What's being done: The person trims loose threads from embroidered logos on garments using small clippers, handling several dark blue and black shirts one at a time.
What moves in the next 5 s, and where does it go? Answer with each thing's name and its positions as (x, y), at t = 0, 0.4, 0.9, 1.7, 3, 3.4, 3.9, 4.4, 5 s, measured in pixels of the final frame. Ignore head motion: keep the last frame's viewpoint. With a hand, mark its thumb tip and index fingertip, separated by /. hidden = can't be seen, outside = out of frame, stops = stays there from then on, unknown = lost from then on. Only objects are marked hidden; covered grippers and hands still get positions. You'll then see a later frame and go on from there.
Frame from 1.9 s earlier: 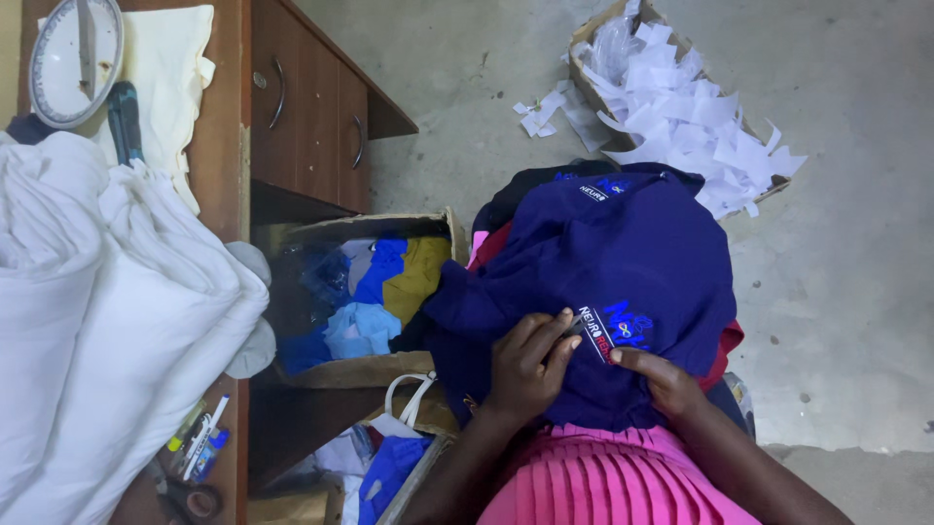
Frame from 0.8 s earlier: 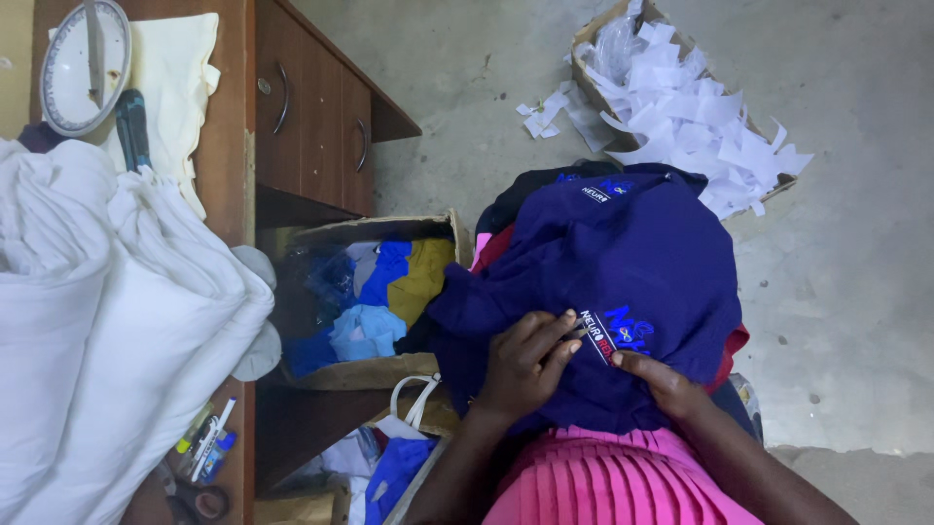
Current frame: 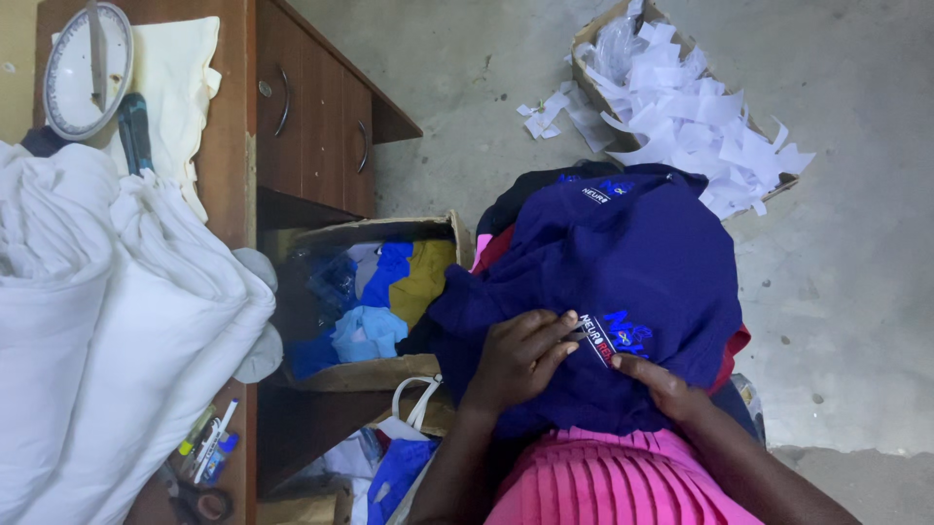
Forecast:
small metal thread clippers: (574, 335) (577, 331) (576, 327) (570, 324) (497, 330) (563, 334) (567, 339) (570, 341) (578, 357)
left hand: (575, 341)/(579, 319) (580, 338)/(582, 321) (578, 335)/(579, 315) (575, 330)/(576, 310) (523, 328)/(523, 323) (567, 346)/(562, 311) (572, 344)/(573, 316) (573, 352)/(575, 321) (582, 370)/(581, 336)
right hand: (616, 354)/(601, 361) (609, 352)/(594, 357) (614, 353)/(600, 358) (626, 353)/(616, 353) (635, 363)/(624, 353) (632, 368)/(617, 364) (626, 368)/(609, 370) (640, 356)/(630, 358) (642, 366)/(627, 336)

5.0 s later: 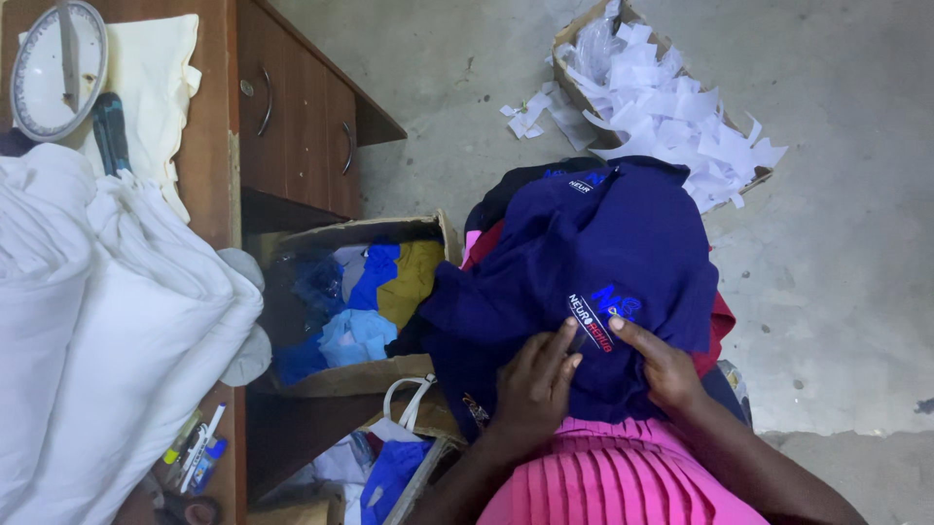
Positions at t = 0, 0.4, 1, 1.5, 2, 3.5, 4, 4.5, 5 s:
left hand: (574, 357)/(573, 323) (581, 358)/(571, 333) (583, 363)/(574, 331) (559, 352)/(550, 323) (579, 362)/(571, 332) stops
right hand: (632, 355)/(616, 326) (652, 365)/(617, 327) (646, 360)/(620, 328) (637, 359)/(621, 331) (647, 357)/(621, 328) (636, 355)/(619, 329) (626, 360)/(620, 330) stops

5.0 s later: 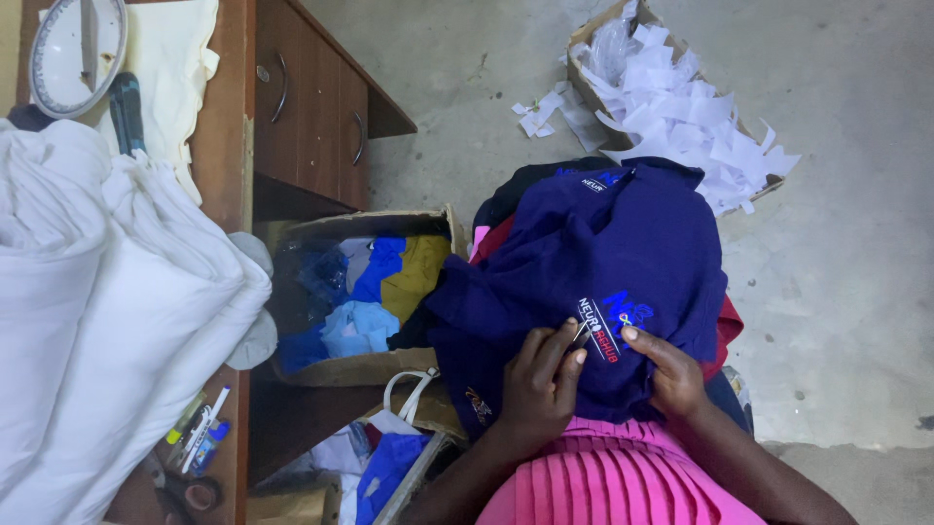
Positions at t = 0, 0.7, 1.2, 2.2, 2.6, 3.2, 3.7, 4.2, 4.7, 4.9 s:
small metal thread clippers: (579, 338) (577, 334) (577, 336) (575, 336) (581, 390) (581, 351) (589, 363) stops
left hand: (577, 353)/(578, 326) (573, 344)/(579, 323) (575, 350)/(575, 324) (572, 346)/(573, 323) (617, 418)/(614, 361) (586, 365)/(572, 311) (588, 376)/(580, 346) stops
right hand: (629, 365)/(630, 336) (630, 366)/(631, 337) (626, 368)/(630, 335) (623, 366)/(627, 336) (640, 356)/(644, 321) (632, 357)/(613, 329) stops

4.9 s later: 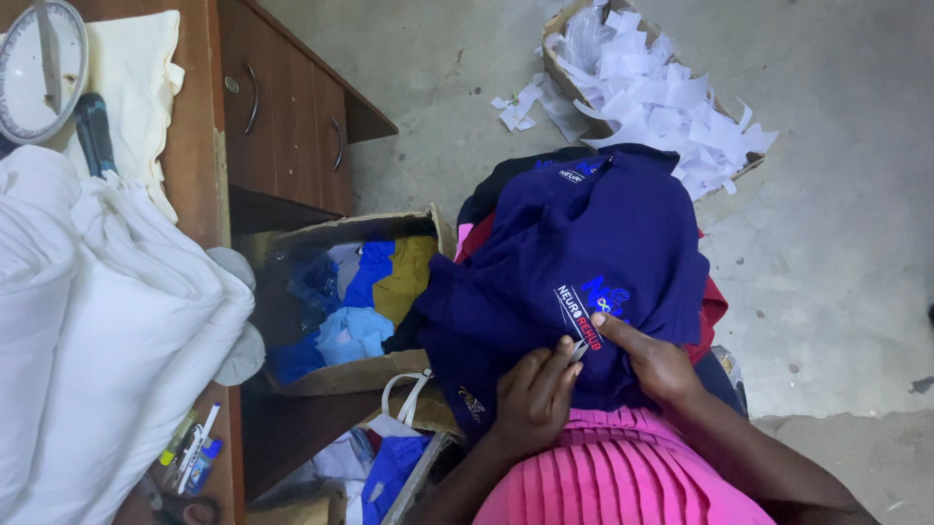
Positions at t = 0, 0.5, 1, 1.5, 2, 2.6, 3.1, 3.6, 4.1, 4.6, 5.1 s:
left hand: (576, 366)/(568, 342) (573, 365)/(564, 335) (570, 362)/(566, 330) (573, 361)/(572, 333) (573, 361)/(574, 338) (576, 361)/(569, 333) (582, 375)/(579, 345) (580, 375)/(580, 346) (578, 369)/(584, 346) (573, 363)/(567, 328) (500, 298)/(490, 256)
right hand: (618, 348)/(597, 321) (604, 332)/(599, 314) (624, 349)/(601, 324) (623, 351)/(602, 324) (630, 354)/(601, 330) (623, 351)/(601, 321) (606, 333)/(599, 307) (605, 334)/(599, 307) (618, 346)/(598, 320) (633, 342)/(636, 302) (641, 314)/(611, 315)

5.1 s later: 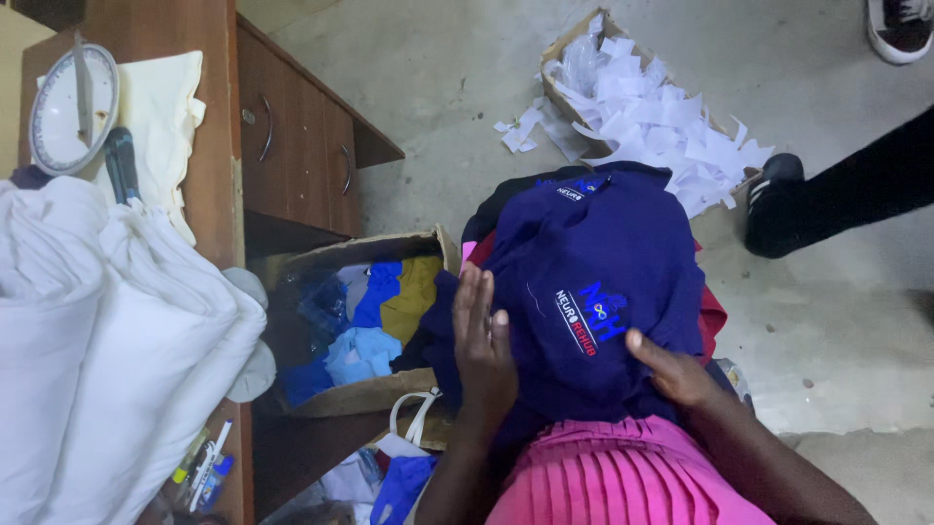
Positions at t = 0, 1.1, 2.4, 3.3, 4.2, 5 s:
navy embroidered shirt: (584, 295) (548, 304) (548, 293) (563, 292) stops
small metal thread clippers: hidden (438, 370) (540, 382) (553, 373) stops
left hand: (498, 310)/(488, 270) (471, 363)/(455, 376) (552, 390)/(528, 345) (553, 379)/(549, 357) (541, 384)/(544, 362) (545, 375)/(545, 356)
right hand: (641, 326)/(612, 329) (580, 274)/(598, 229) (570, 356)/(559, 328) (588, 340)/(574, 322) (580, 344)/(574, 331) (580, 345)/(571, 334)

